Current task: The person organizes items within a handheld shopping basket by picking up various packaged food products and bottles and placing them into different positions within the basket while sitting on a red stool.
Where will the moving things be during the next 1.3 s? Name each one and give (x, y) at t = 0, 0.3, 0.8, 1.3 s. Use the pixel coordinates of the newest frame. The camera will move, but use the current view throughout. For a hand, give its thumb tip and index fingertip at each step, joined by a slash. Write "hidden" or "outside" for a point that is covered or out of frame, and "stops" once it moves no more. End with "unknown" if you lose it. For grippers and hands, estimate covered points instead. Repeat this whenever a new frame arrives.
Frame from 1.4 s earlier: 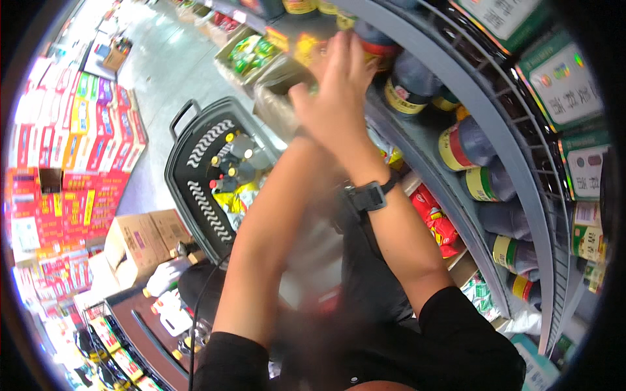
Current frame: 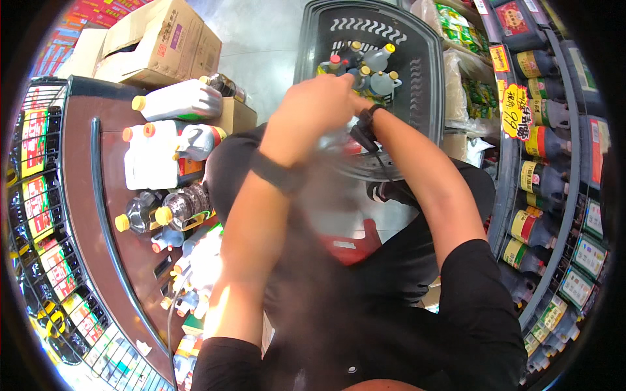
red and white food packet: hidden (343, 96) (393, 69) (398, 68)
left hand: (346, 95)/(343, 84) (337, 72)/(317, 53) (394, 59)/(386, 49) (386, 43)/(387, 48)
right hand: (315, 95)/(314, 95) (356, 80)/(349, 80) (416, 49)/(406, 45) (430, 51)/(418, 39)

